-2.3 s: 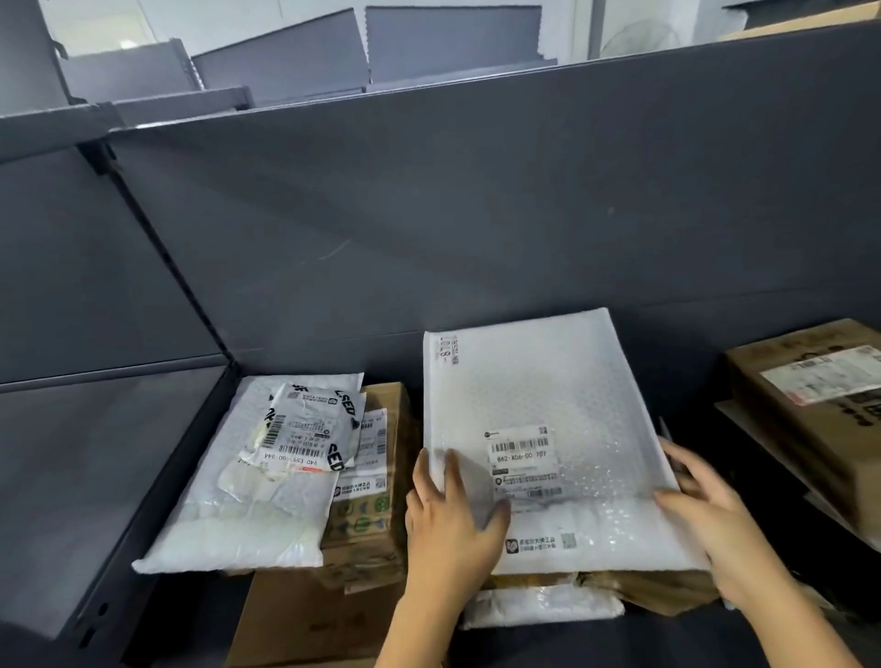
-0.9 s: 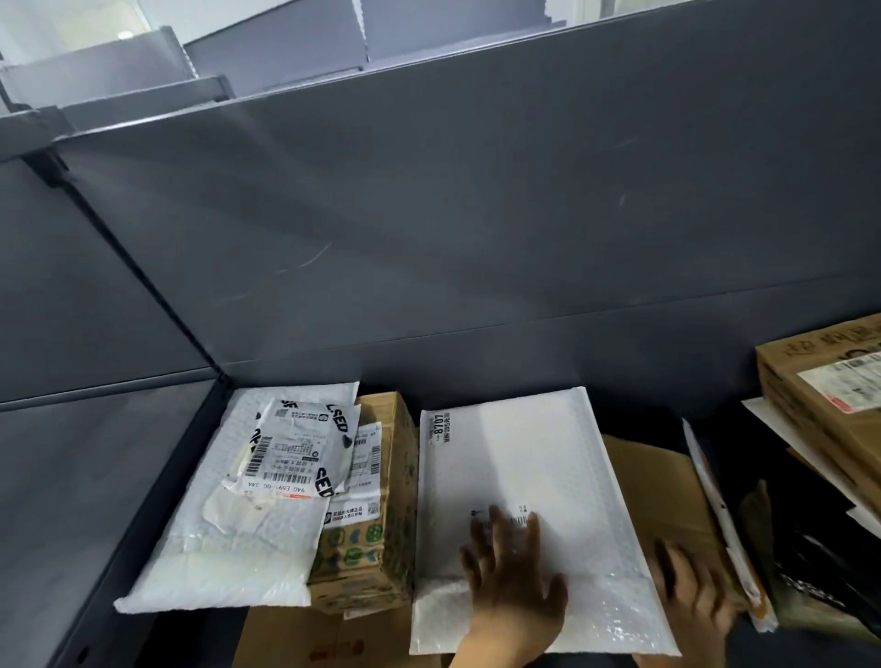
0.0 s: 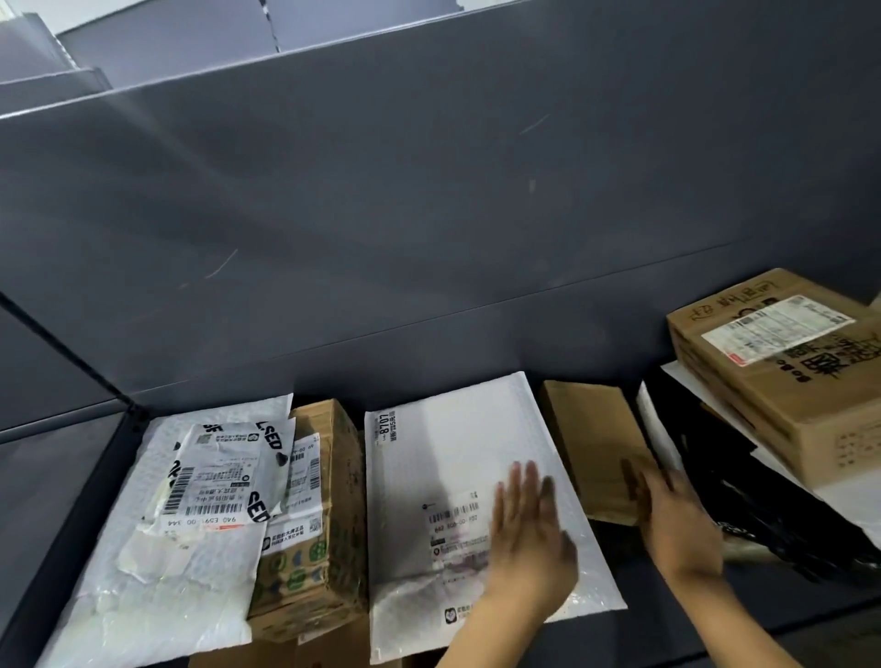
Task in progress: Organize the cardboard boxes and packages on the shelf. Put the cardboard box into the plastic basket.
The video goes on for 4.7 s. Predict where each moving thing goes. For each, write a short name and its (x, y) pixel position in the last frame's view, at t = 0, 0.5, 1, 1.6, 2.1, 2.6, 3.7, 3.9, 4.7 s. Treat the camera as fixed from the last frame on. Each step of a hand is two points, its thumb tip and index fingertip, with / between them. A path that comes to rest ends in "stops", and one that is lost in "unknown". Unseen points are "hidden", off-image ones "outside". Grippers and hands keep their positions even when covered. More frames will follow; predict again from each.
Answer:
small flat cardboard box: (599, 448) (616, 434) (616, 427) (643, 423) (661, 382) (587, 400) (731, 538) outside hidden
left hand: (562, 529)/(546, 473) (666, 487)/(599, 463) (692, 462)/(676, 459) (645, 466)/(663, 464) (623, 425)/(573, 388) (515, 436)/(506, 383) (590, 478)/(555, 409) (716, 531)/(683, 451) outside
right hand: (648, 505)/(638, 473) (637, 493)/(654, 488) (613, 471)/(640, 451) (628, 487)/(677, 472) (658, 439)/(721, 439) (695, 486)/(698, 431) outside/(790, 474) outside unknown

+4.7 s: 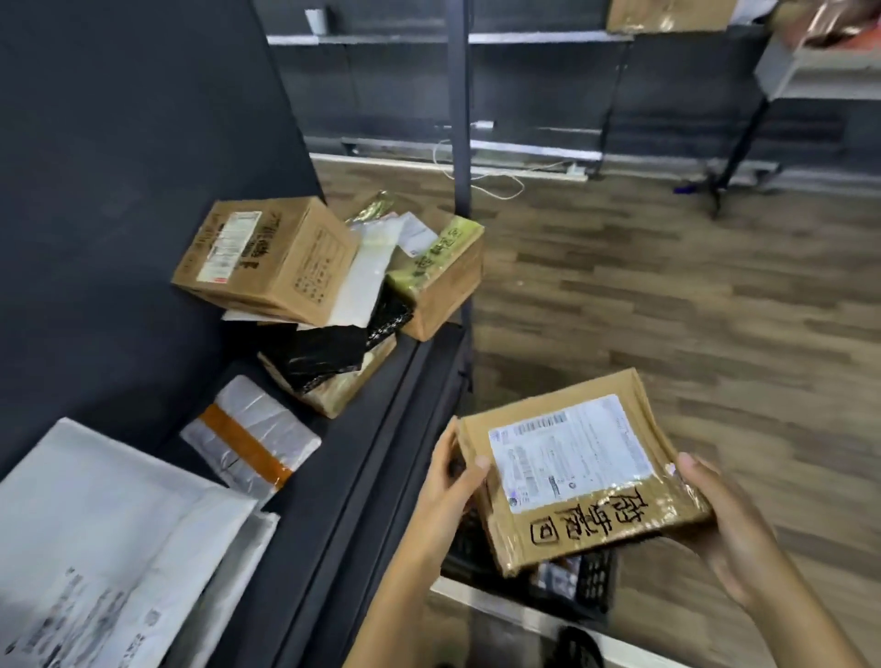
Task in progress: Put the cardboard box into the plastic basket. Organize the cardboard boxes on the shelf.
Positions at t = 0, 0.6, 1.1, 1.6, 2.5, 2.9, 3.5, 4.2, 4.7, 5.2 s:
small flat cardboard box: (581, 471) (670, 389) (572, 463) (564, 485) (566, 494) hidden hidden hidden hidden hidden
left hand: (494, 461)/(469, 416) (567, 478)/(567, 476) (539, 514)/(526, 509) (543, 532)/(533, 522) unknown
right hand: (672, 462)/(637, 450) (661, 457)/(640, 446) (590, 520)/(583, 514) (587, 529)/(585, 526) unknown

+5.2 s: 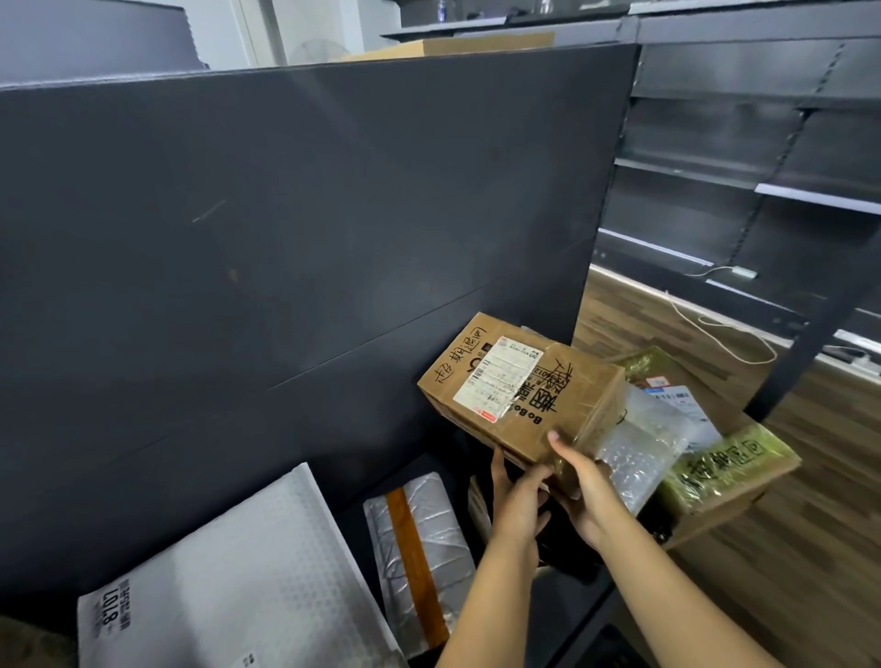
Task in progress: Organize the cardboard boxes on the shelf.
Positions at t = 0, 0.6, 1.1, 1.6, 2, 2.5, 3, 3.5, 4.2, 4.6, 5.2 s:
BoBo printed cardboard box: (523, 393) (527, 388) (535, 394) (564, 448) (536, 640) outside outside outside outside outside outside
left hand: (552, 465)/(505, 442) (554, 458)/(513, 432) (543, 436)/(495, 420) (446, 500)/(431, 479) outside unknown
right hand: (555, 438)/(566, 451) (562, 427)/(551, 431) (577, 436)/(571, 440) (712, 583)/(647, 522) outside outside unknown

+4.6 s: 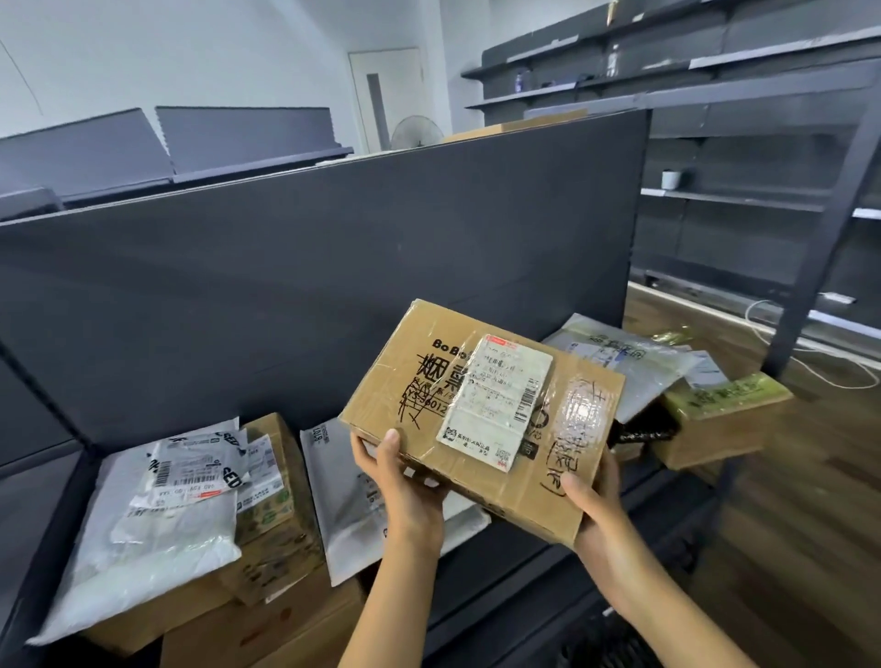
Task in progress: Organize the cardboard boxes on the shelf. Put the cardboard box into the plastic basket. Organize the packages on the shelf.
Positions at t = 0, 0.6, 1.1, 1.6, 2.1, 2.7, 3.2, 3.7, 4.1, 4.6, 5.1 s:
BoBo printed cardboard box: (485, 417) (613, 503) (703, 611) (680, 625) outside outside outside outside stops
left hand: (406, 433)/(384, 409) (510, 503)/(515, 498) (623, 597)/(605, 585) (625, 648)/(622, 637) outside outside unknown
right hand: (564, 492)/(576, 425) (710, 544)/(691, 496) (811, 641)/(799, 630) (755, 617)/(745, 594) (705, 654)/(709, 659) outside/(681, 656) outside/(678, 658) outside/(680, 654) (691, 667)/(708, 651) (672, 621)/(688, 593) (645, 478)/(667, 459)

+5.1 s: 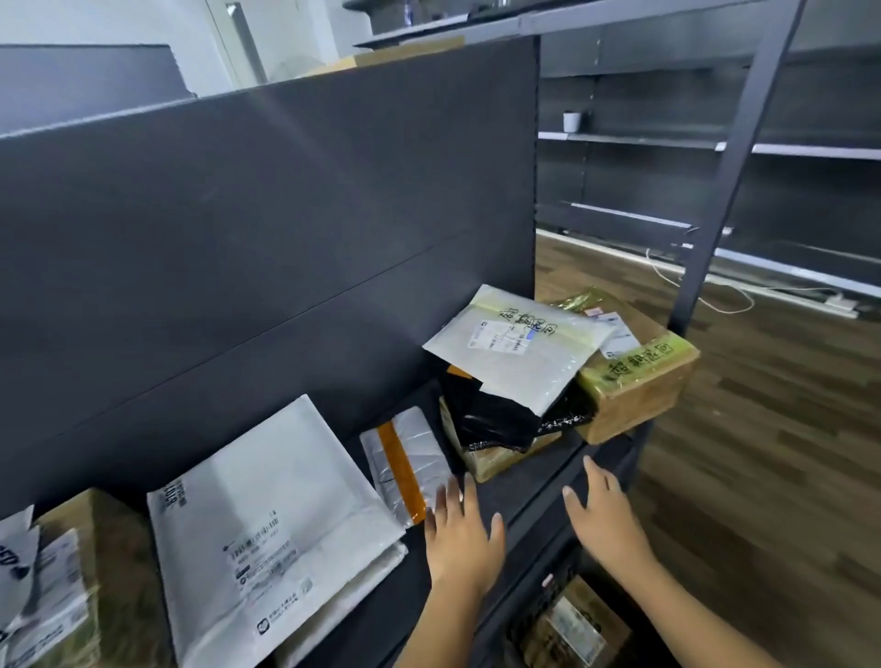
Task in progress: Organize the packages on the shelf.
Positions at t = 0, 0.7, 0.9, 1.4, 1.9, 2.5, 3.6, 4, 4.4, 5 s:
translucent bubble mailer with handwriting: (519, 344) (517, 345) (513, 343) (527, 320) (546, 441) (439, 406) (244, 437) (269, 458) (295, 453) (345, 430)
left hand: (496, 508)/(464, 469) (504, 437)/(500, 412) (501, 441)/(499, 411) (463, 399)/(449, 395) (446, 425)/(454, 426) (288, 438)/(307, 453) (6, 549)/(64, 518) outside (39, 532)/(66, 571) (96, 483)/(126, 519)
right hand: (563, 484)/(585, 452) (547, 373)/(563, 376) (538, 367)/(548, 366) (566, 328)/(575, 315) (666, 441)/(648, 407) (556, 395)/(550, 366) (357, 391)/(336, 403) (414, 387)/(398, 400) (426, 379)/(420, 376) (485, 364)/(485, 353)

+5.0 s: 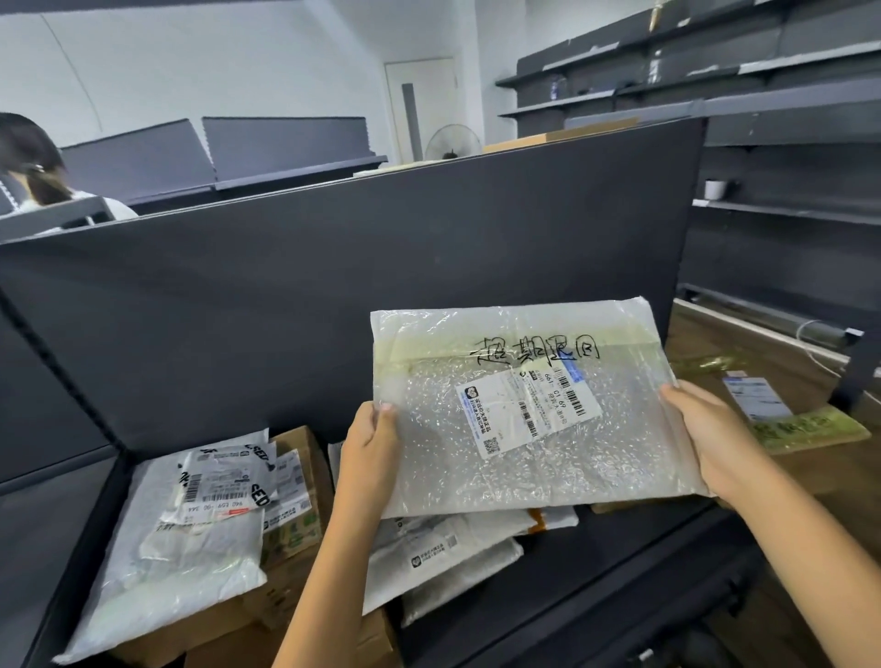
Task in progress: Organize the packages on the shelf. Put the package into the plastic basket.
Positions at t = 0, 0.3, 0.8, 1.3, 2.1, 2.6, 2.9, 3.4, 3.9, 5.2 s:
translucent bubble mailer with handwriting: (530, 409) (579, 444) (831, 535) outside outside outside outside outside outside outside
left hand: (385, 398)/(395, 427) (444, 427)/(452, 447) (656, 496)/(645, 484) outside outside outside outside outside outside (675, 558)/(588, 506)
right hand: (656, 379)/(649, 374) (706, 422)/(688, 407) outside outside outside outside outside outside outside (795, 647)/(838, 630)

